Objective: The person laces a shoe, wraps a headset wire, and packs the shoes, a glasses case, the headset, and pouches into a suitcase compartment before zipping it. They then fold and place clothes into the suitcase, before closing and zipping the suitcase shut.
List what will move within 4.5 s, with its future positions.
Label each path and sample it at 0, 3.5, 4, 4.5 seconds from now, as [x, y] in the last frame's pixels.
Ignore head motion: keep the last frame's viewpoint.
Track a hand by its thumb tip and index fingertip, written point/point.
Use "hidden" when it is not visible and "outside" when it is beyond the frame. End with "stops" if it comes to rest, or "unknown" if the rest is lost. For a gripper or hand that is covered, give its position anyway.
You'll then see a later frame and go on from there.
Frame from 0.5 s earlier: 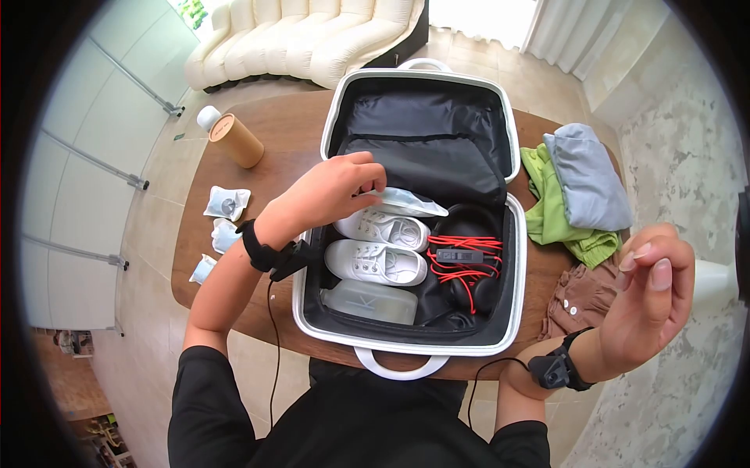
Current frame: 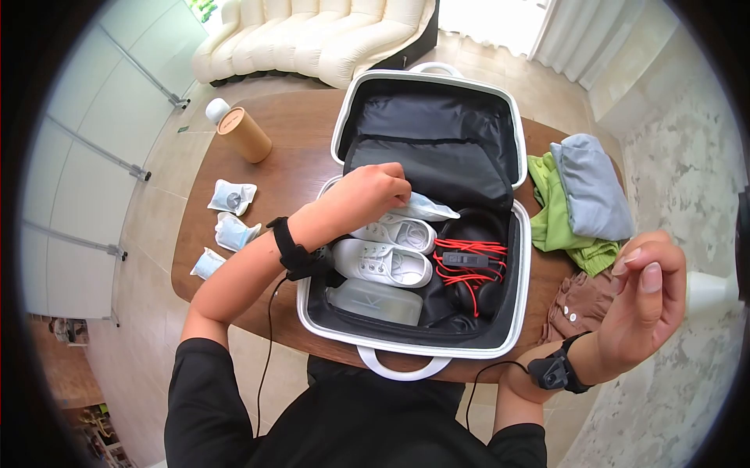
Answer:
white and blue pouch: [209, 264] [464, 319] stops
left hand: [400, 204]/[402, 201] [436, 329]/[451, 307] [435, 340]/[443, 313] [396, 303]/[397, 292]

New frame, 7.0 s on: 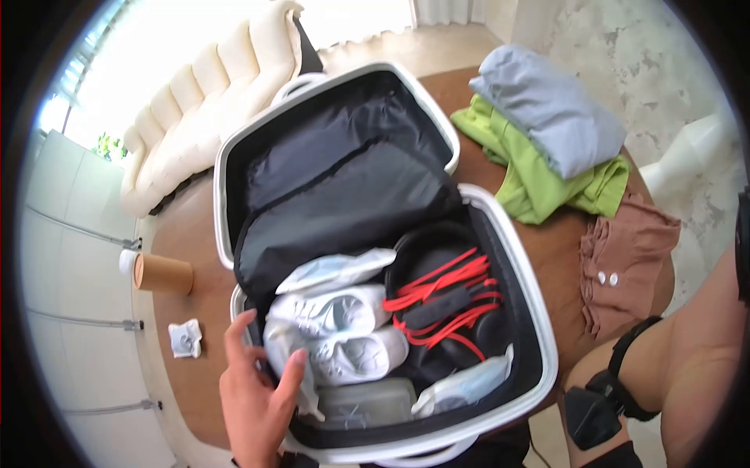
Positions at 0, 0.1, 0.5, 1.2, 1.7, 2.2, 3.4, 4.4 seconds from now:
white and blue pouch: [185, 338] [185, 338] [185, 338] [185, 338] [193, 335] [185, 328] [457, 256] [399, 309]
black suitcase divider flap: [342, 211] [342, 211] [342, 211] [342, 211] [342, 211] [342, 211] [342, 211] [363, 268]
left hand: [300, 357]/[257, 324] [307, 361]/[263, 329] [310, 381]/[264, 345] [292, 377]/[263, 322] [192, 362]/[183, 334] [185, 355]/[174, 325] [434, 308]/[465, 266] [236, 341]/[223, 314]
right hand: [685, 163]/[666, 129] [672, 182]/[653, 149] [666, 216]/[645, 179] unknown

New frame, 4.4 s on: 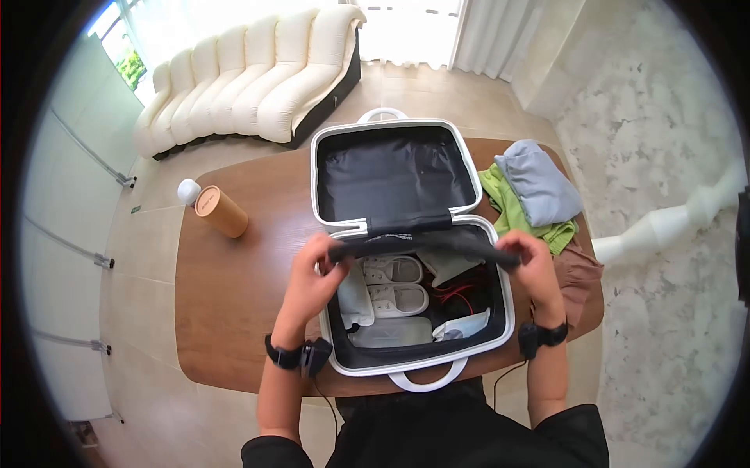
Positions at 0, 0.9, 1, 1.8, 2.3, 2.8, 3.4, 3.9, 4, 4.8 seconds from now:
black suitcase divider flap: [422, 245] [414, 292] stops
left hand: [345, 266]/[345, 247] [341, 251]/[341, 242] [343, 249]/[343, 243] [334, 260]/[331, 257] [335, 302]/[334, 300] [349, 351]/[349, 348] [369, 378]/[368, 376] [355, 354]/[357, 347] [355, 354]/[356, 347] [351, 350]/[354, 339]
right hand: [495, 262]/[497, 251] [498, 313]/[494, 312] [499, 313]/[495, 312] [502, 312]/[498, 310] [502, 311]/[499, 311] [459, 357]/[451, 340] [382, 383]/[372, 372] [377, 370]/[392, 365] [371, 370]/[388, 366] [456, 345]/[465, 346]

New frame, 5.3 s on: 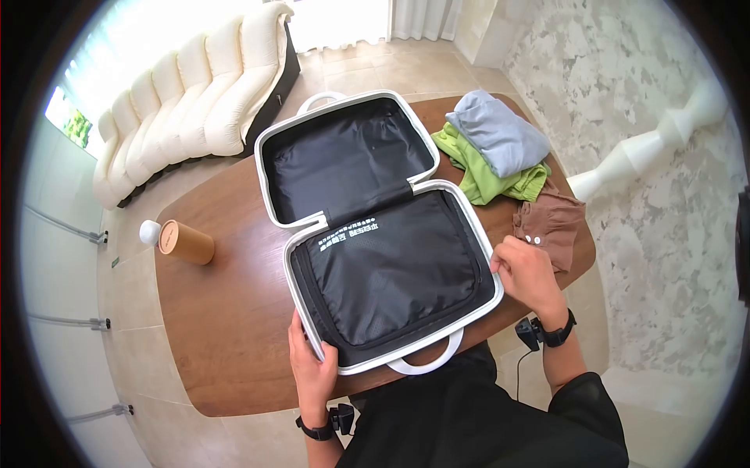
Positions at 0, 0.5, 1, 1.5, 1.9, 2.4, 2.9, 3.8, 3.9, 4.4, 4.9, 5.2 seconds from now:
white suitcase with black lining: [369, 206] [369, 206] [369, 206] [369, 206] [369, 206] [374, 212] [369, 241] [358, 300] [360, 297] [366, 284] [367, 268] [339, 278]
left hand: [320, 346]/[295, 308] [321, 345]/[298, 306] [320, 346]/[297, 306] [320, 345]/[295, 307] [319, 348]/[295, 308] [299, 346]/[276, 315] [293, 392]/[290, 390] [289, 407]/[268, 381] [278, 398]/[260, 371] [234, 323]/[246, 290] [255, 239]/[258, 200] [306, 358]/[270, 319]
right hand: [502, 263]/[500, 261] [486, 287]/[491, 280] [477, 241]/[483, 237] [445, 191]/[452, 186] [441, 188]/[450, 185] [449, 204]/[451, 196] [447, 265]/[462, 260] [491, 257]/[497, 226] [492, 266]/[495, 239] [507, 322]/[514, 308] [464, 387]/[472, 380] [414, 429]/[413, 412]

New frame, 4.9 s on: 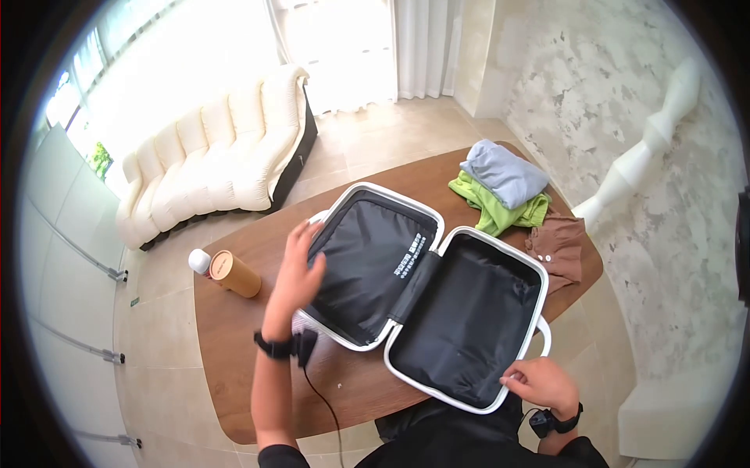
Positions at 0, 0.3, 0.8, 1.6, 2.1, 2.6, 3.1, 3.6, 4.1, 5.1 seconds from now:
white suitcase with black lining: [415, 288] [394, 295] [383, 280] [401, 251] stops
left hand: [319, 266]/[324, 233] [365, 367]/[334, 332] [339, 358]/[325, 316] [324, 279]/[316, 260] [323, 259]/[317, 265] [322, 268]/[312, 280] [320, 265]/[315, 277] [323, 266]/[319, 279] stops
right hand: [505, 381]/[510, 377] [466, 423]/[462, 411] [471, 352]/[466, 332] [508, 303]/[512, 276] [508, 301]/[510, 297] [507, 304]/[514, 302] [507, 301]/[514, 298] [524, 301]/[527, 303] [507, 401]/[505, 402] [483, 409]/[483, 410]

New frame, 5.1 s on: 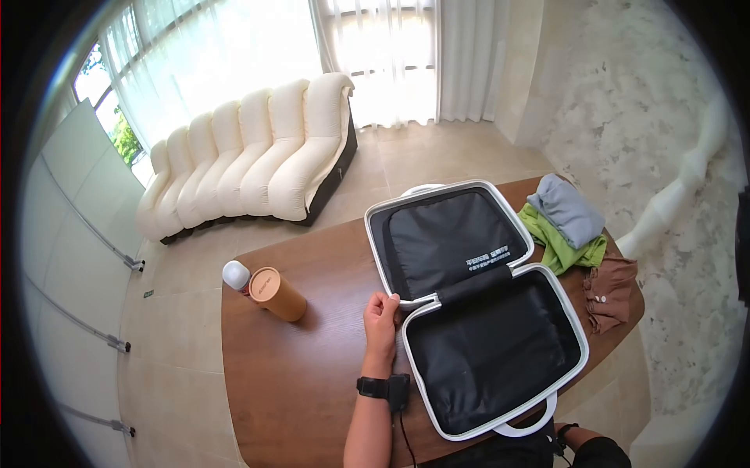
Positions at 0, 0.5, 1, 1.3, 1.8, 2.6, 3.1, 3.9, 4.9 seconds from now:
right hand: [517, 443]/[516, 444] [509, 445]/[508, 447] [508, 442]/[508, 445] [512, 440]/[513, 445] [526, 431]/[528, 438] [535, 413]/[534, 426] [509, 415]/[507, 427] [557, 409]/[551, 414] [629, 297]/[630, 287]

